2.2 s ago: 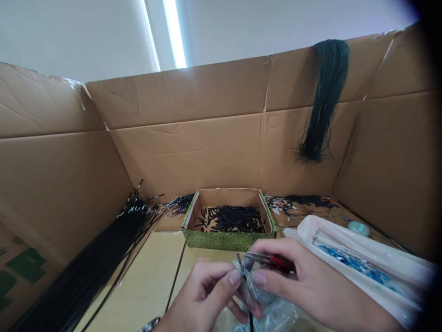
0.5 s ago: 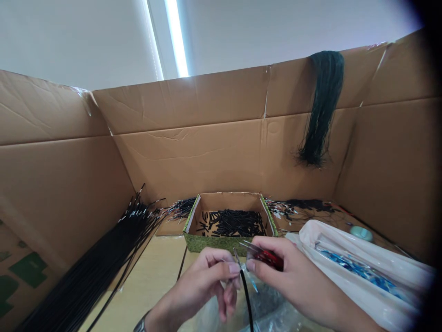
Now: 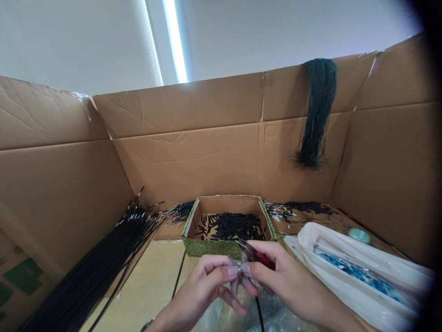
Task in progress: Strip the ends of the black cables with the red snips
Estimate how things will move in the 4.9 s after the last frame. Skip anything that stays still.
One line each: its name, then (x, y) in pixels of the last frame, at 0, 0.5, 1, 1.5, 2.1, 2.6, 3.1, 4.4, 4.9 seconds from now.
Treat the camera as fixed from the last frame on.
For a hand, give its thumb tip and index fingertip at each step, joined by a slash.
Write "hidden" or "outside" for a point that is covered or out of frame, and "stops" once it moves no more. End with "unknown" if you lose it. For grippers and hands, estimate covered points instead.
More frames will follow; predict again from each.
red snips: (258, 255) (258, 255) (259, 258) (262, 273) (262, 267) (258, 255) (260, 262) stops
black cable: (259, 309) (251, 313) (244, 301) (242, 311) (239, 324) (241, 313) (241, 310) (239, 308) (234, 318)
left hand: (238, 268)/(246, 288) (237, 269)/(243, 305) (234, 280)/(234, 321) (233, 288)/(224, 325) (232, 274)/(232, 315) (228, 276)/(218, 311) (232, 283)/(226, 326) (227, 268)/(215, 301) (247, 291)/(252, 325)
right hand: (241, 267)/(249, 279) (237, 272)/(246, 273) (240, 275)/(247, 276) (239, 285)/(245, 288) (232, 277)/(239, 280) (242, 269)/(241, 267) (238, 271)/(244, 287) (240, 266)/(245, 278) (243, 265)/(246, 277)

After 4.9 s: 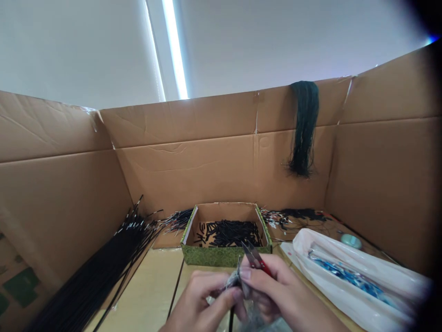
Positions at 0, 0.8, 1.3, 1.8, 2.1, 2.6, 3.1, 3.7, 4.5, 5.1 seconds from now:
red snips: (256, 261) (276, 321) (258, 315) (257, 320) (253, 315) (254, 314) (253, 314) (278, 317) (256, 305) (254, 306)
black cable: (231, 315) outside outside outside outside outside outside outside outside outside
left hand: (243, 291)/(248, 325) (234, 304)/outside (243, 315)/outside (240, 321)/outside (238, 322)/outside (241, 319)/outside (243, 321)/outside (245, 310)/(246, 329) (244, 318)/outside (239, 317)/outside
right hand: (238, 264)/(242, 278) (266, 326)/(252, 302) (261, 324)/(254, 325) (263, 331)/outside (257, 325)/outside (252, 319)/(253, 328) (256, 323)/(255, 328) (273, 320)/(274, 328) (260, 312)/(260, 327) (259, 316)/(258, 329)

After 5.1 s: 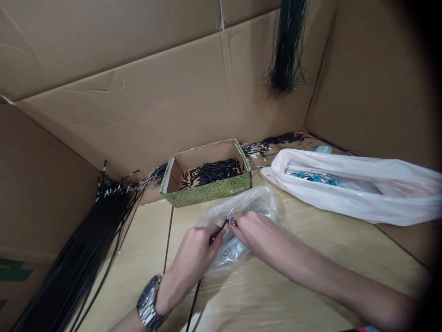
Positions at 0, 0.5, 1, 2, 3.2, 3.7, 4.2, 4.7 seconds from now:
red snips: (233, 222) (234, 222) (235, 224) (238, 223) (237, 220) (248, 222) (248, 221) (237, 220)
right hand: (237, 227)/(237, 235) (239, 229)/(237, 238) (241, 230)/(239, 240) (240, 228)/(241, 237) (242, 226)/(243, 237) (242, 226)/(248, 233) (242, 224)/(250, 233) (249, 226)/(245, 240)

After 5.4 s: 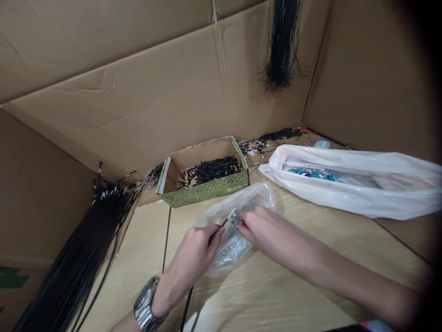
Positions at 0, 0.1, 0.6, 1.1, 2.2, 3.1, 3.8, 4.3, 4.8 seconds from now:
red snips: (240, 221) (239, 221) (242, 220) (239, 219) (247, 206) (245, 211) (245, 225) (236, 223) (240, 222)
black cable: (190, 294) (190, 295) (193, 288) (188, 296) (210, 257) (198, 272) (187, 298) (181, 304) (185, 299)
left hand: (222, 230)/(222, 244) (223, 231)/(222, 245) (221, 227)/(226, 238) (224, 232)/(225, 246) (216, 230)/(224, 250) (217, 220)/(223, 233) (227, 228)/(225, 245) (224, 228)/(224, 242) (225, 224)/(225, 242)
right hand: (241, 225)/(244, 233) (240, 225)/(243, 234) (241, 224)/(243, 231) (241, 224)/(244, 236) (220, 215)/(227, 220) (226, 214)/(227, 221) (240, 227)/(243, 233) stops

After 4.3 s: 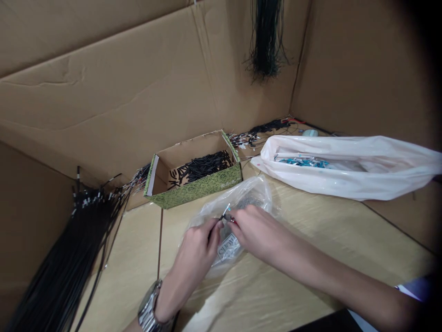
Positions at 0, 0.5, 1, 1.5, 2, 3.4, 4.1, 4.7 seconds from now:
red snips: (231, 219) (235, 219) (237, 219) (236, 213) (250, 221) (296, 214) (308, 233) (308, 233)
black cable: (178, 314) (181, 308) (183, 306) (185, 302) (190, 294) (183, 299) (173, 324) outside
left hand: (219, 226)/(221, 241) (220, 222)/(221, 241) (220, 222)/(223, 241) (221, 226)/(223, 245) (221, 221)/(229, 233) (219, 219)/(224, 229) (219, 222)/(226, 228) (211, 226)/(219, 243)
right hand: (235, 223)/(234, 229) (235, 220)/(237, 229) (231, 221)/(235, 230) (237, 216)/(237, 226) (243, 224)/(246, 229) (290, 215)/(287, 214) outside outside

